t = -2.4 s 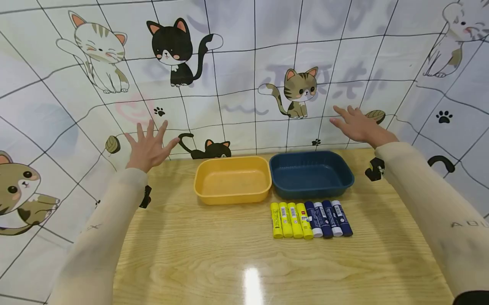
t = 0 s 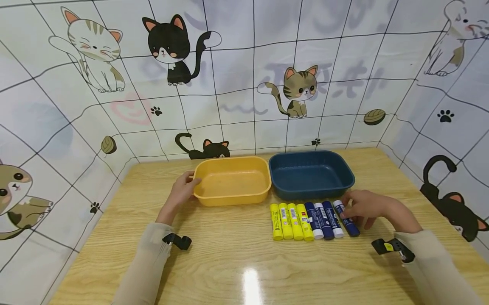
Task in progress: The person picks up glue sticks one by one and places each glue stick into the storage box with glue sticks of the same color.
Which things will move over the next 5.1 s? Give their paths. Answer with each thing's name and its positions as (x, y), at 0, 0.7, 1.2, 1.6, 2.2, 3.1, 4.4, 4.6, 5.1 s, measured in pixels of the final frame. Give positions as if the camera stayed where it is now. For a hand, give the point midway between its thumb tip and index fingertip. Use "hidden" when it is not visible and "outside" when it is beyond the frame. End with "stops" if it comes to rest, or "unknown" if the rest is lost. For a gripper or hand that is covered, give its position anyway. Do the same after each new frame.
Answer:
blue glue stick with white end: (346, 218) (351, 217) (349, 215) (347, 202) (339, 180) (334, 164) (334, 163) (331, 161) (327, 162)
right hand: (346, 211) (347, 212) (345, 210) (344, 198) (337, 175) (332, 157) (330, 156) (328, 156) (325, 158)

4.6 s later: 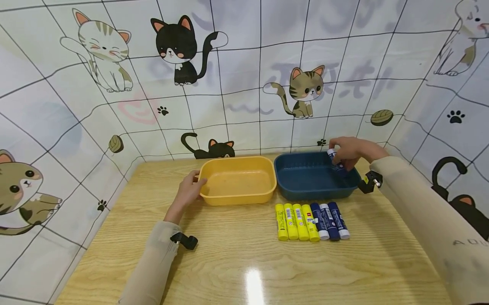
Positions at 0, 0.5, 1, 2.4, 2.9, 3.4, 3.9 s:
blue glue stick with white end: (337, 162) (334, 163) (334, 168) (335, 175) stops
right hand: (334, 157) (331, 159) (332, 164) (334, 168) (334, 166) (332, 160) (330, 168)

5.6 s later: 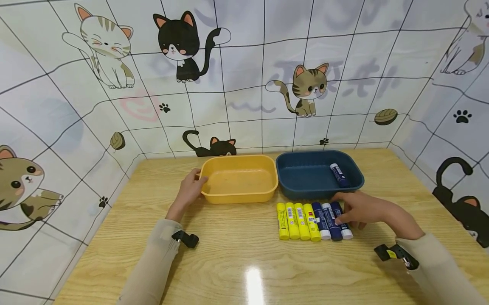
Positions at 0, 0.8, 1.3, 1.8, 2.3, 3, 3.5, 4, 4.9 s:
blue glue stick with white end: (342, 220) (341, 220) (346, 222) (350, 220) (347, 213) (345, 202) (345, 185) (337, 170) (330, 155)
right hand: (336, 214) (336, 215) (341, 217) (343, 215) (341, 208) (340, 197) (339, 180) (333, 166) (325, 149)

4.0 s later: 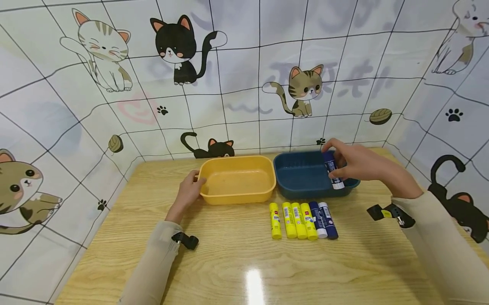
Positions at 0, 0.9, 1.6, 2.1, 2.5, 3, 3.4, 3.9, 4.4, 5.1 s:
blue glue stick with white end: (333, 169) (325, 155) (325, 156) (326, 163) (327, 167) (329, 170) (331, 172) (331, 173) (333, 175) (333, 177)
right hand: (329, 165) (322, 149) (321, 148) (322, 155) (323, 158) (325, 161) (326, 162) (327, 162) (329, 166) (329, 168)

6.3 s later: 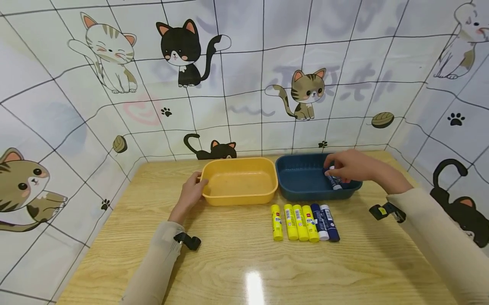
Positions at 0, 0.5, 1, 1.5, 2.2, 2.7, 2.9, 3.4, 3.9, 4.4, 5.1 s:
right hand: (328, 173) (330, 195) (328, 210) (326, 215) (325, 218) (328, 218) (330, 218) (332, 219) (333, 218) (333, 217) (330, 213)

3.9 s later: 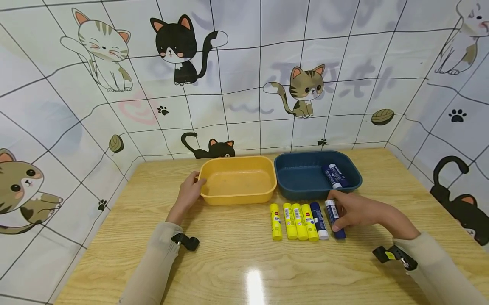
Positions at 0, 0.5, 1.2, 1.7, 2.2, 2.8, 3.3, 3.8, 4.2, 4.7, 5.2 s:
blue glue stick with white end: (335, 219) (336, 217) (335, 215) (334, 212) (333, 205) (329, 185) (326, 170) (324, 162) (323, 161) (323, 164) (321, 168)
right hand: (332, 217) (332, 216) (329, 212) (328, 210) (328, 202) (325, 184) (320, 167) (319, 156) (319, 155) (320, 156) (318, 163)

